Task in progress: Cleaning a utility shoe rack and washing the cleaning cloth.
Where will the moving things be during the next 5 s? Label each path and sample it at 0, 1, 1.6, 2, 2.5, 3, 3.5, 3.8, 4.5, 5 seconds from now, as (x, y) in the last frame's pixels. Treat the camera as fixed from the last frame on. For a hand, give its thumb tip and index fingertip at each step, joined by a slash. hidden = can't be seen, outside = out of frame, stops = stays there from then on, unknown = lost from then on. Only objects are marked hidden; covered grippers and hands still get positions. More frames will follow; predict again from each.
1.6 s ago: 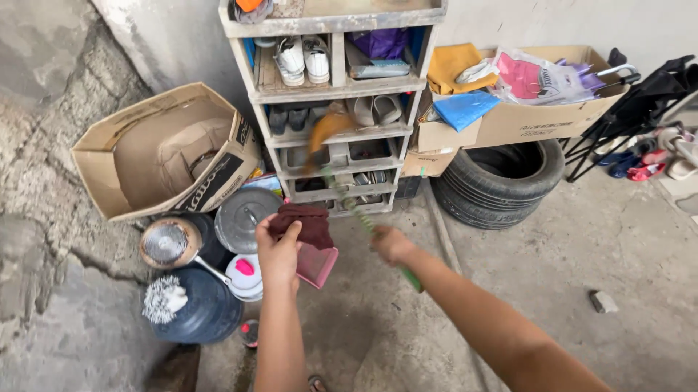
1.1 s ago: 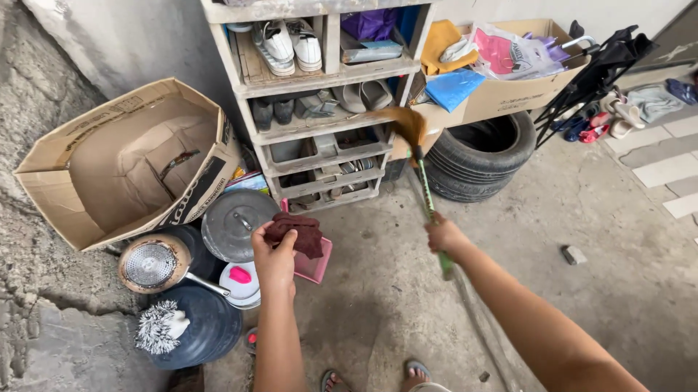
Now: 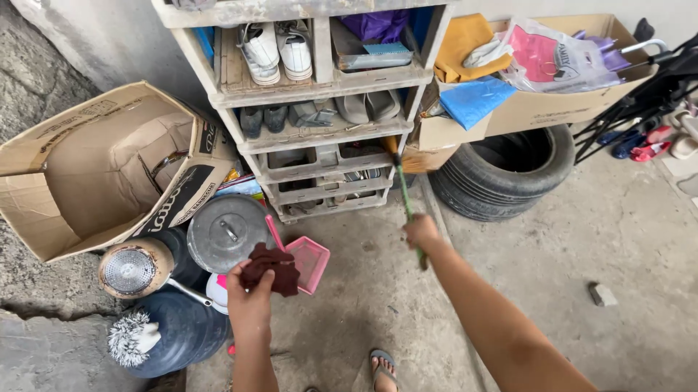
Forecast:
soft broom with green handle: (404, 191) (315, 194) (348, 172) (295, 195) (291, 225) (387, 222) (396, 211) (350, 212) (342, 215) (380, 229)
maroon cleaning cloth: (272, 269) (272, 263) (249, 240) (247, 233) (264, 237) (271, 246) (283, 244) (294, 247) (289, 241) (275, 257)
left hand: (268, 273)/(250, 262) (273, 264)/(253, 256) (251, 241)/(237, 230) (250, 235)/(236, 224) (267, 236)/(254, 225) (274, 247)/(261, 236) (286, 247)/(271, 237) (293, 249)/(278, 240) (289, 242)/(274, 231) (277, 254)/(262, 238)
right hand: (399, 231)/(400, 227) (355, 219)/(352, 216) (351, 200)/(353, 192) (325, 241)/(329, 226) (334, 287)/(337, 267) (383, 262)/(387, 254) (395, 238)/(396, 240) (372, 242)/(371, 238) (379, 239)/(380, 240) (390, 275)/(389, 276)

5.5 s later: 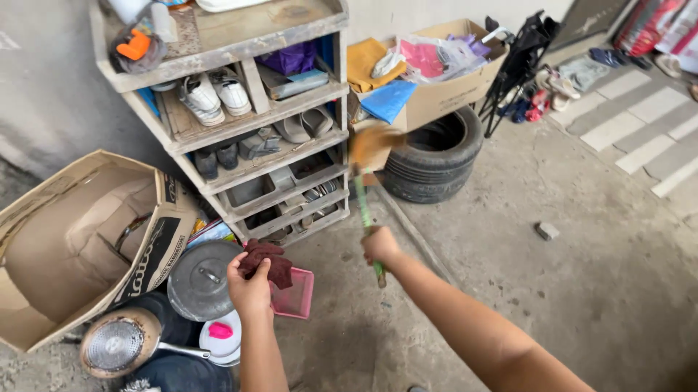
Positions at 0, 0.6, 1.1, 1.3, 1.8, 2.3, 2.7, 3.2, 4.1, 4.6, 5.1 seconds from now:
soft broom with green handle: (361, 198) (404, 185) (322, 200) (417, 131) (319, 219) (407, 160) (204, 226) (263, 218) (386, 159) (444, 111) (320, 189)
maroon cleaning cloth: (266, 262) (298, 294) (288, 300) (311, 293) (294, 292) (235, 298) (216, 313) (230, 276) (322, 219) (318, 248) (272, 274)
left hand: (267, 261)/(248, 255) (297, 293)/(273, 292) (289, 299)/(264, 302) (314, 292)/(289, 294) (294, 291)/(267, 292) (235, 297)/(209, 296) (220, 307)/(195, 305) (235, 269)/(209, 262) (325, 213)/(301, 208) (319, 244)/(294, 243) (274, 269)/(246, 271)
right hand: (361, 243)/(360, 238) (409, 217)/(409, 218) (392, 229)/(373, 218) (443, 176)/(433, 169) (415, 234)/(390, 223) (396, 207)/(395, 201) (298, 257)/(284, 249) (336, 250)/(325, 238) (416, 212)/(411, 193) (466, 174)/(453, 157) (402, 221)/(383, 211)

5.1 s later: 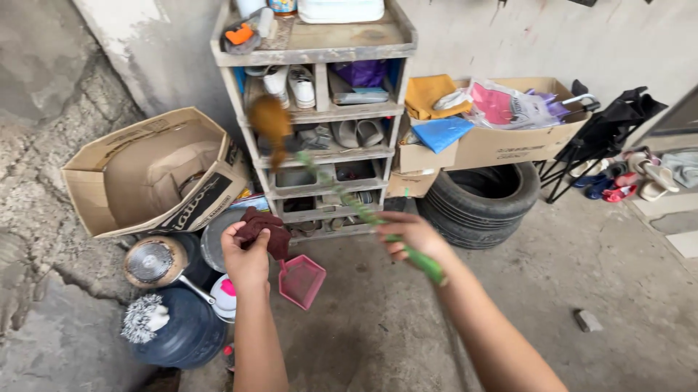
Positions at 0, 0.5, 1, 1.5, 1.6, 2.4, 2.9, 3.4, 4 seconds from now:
soft broom with green handle: (325, 177) (314, 196) (373, 205) (262, 211) (320, 202) (321, 207) (303, 194) (346, 193) (317, 210)
maroon cleaning cloth: (264, 232) (235, 232) (218, 233) (211, 238) (210, 239) (241, 219) (260, 205) (253, 212) (289, 219)
left hand: (266, 229)/(245, 222) (238, 233)/(219, 222) (222, 235)/(204, 224) (213, 238)/(196, 229) (212, 239)/(195, 230) (243, 218)/(228, 211) (261, 204)/(244, 199) (263, 213)/(246, 208) (294, 221)/(281, 217)
right hand: (384, 229)/(375, 216) (329, 241)/(330, 228) (368, 239)/(373, 236) (311, 249)/(311, 241) (352, 240)/(353, 235) (341, 239)/(343, 237) (335, 212)/(332, 212) (345, 219)/(344, 216) (352, 231)/(348, 229)

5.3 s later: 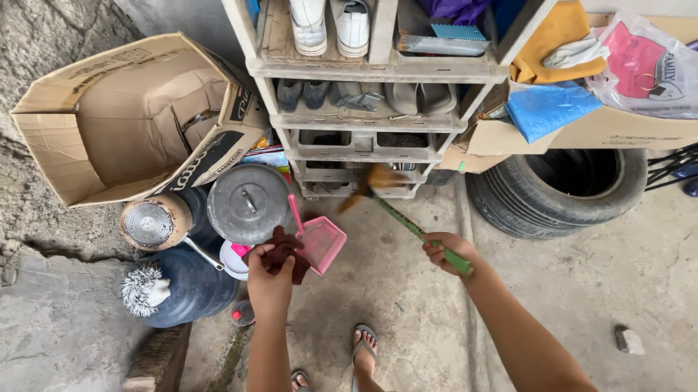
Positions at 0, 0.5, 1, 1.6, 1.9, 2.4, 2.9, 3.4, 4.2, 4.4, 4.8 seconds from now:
soft broom with green handle: (393, 211) (375, 220) (449, 276) (354, 243) (339, 230) (308, 200) (299, 185) (287, 113) stops
maroon cleaning cloth: (284, 253) (240, 248) (183, 251) (208, 240) (224, 213) (237, 194) (250, 181) (305, 123) outside outside outside
left hand: (291, 256)/(273, 247) (244, 248)/(224, 238) (185, 251)/(170, 236) (200, 248)/(194, 228) (217, 221)/(208, 206) (238, 199)/(224, 190) (248, 185)/(236, 178) (286, 110)/(277, 93) outside outside outside
right hand: (428, 233)/(432, 238) (397, 261)/(398, 258) (425, 301)/(424, 310) (358, 233)/(353, 237) (342, 199)/(337, 203) (294, 169)/(292, 175) (295, 167)/(293, 174) (301, 122)/(309, 102) outside outside outside

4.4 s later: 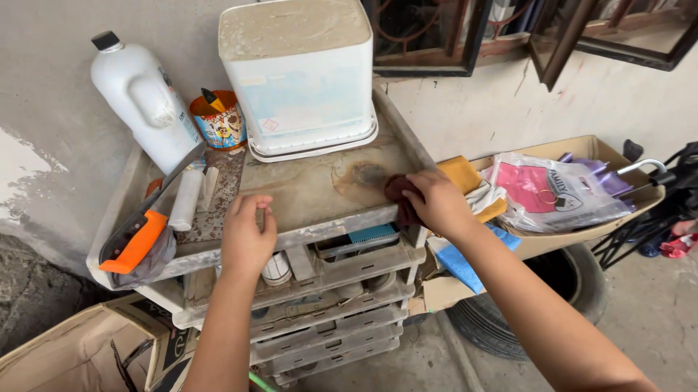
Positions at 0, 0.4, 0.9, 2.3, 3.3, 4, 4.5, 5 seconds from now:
maroon cleaning cloth: (402, 197) (340, 211) (366, 180) (260, 195) (312, 228) (370, 208) (408, 190) (402, 162)
left hand: (268, 213)/(267, 202) (259, 215)/(244, 193) (228, 217)/(225, 197) (221, 216)/(217, 196) (219, 203)/(214, 204) (234, 222)/(228, 224) (233, 225)/(228, 229) (240, 217)/(235, 217)
right hand: (406, 195)/(406, 180) (343, 217)/(341, 203) (366, 158)/(370, 150) (272, 199)/(254, 188) (287, 232)/(289, 227) (376, 208)/(365, 209) (423, 191)/(423, 186) (412, 156)/(401, 145)

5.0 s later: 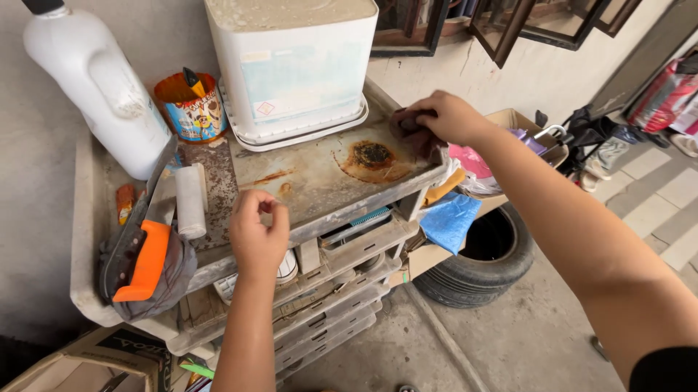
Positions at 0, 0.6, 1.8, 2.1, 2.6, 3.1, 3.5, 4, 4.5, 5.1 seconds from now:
maroon cleaning cloth: (412, 131) (412, 162) (417, 161) (417, 161) (391, 166) (315, 183) (339, 140) (385, 128) (431, 176) (299, 209)
white rectangular plastic bucket: (294, 65) (275, 62) (276, 35) (290, 45) (293, 56) stops
left hand: (275, 202)/(270, 202) (303, 150)/(303, 144) (293, 84)/(290, 76) (306, 104)/(304, 97) (308, 154)/(315, 146) (280, 179)/(272, 165) (277, 192)/(257, 167) (290, 184)/(278, 165) (289, 181)/(281, 165) (262, 247)/(253, 235)
right hand: (422, 123)/(409, 114) (413, 148)/(400, 143) (369, 94)/(374, 94) (363, 126)/(368, 116) (395, 166)/(380, 146) (268, 192)/(258, 180) (339, 144)/(342, 140) (387, 121)/(387, 112) (429, 169)/(411, 163) (306, 212)/(294, 206)

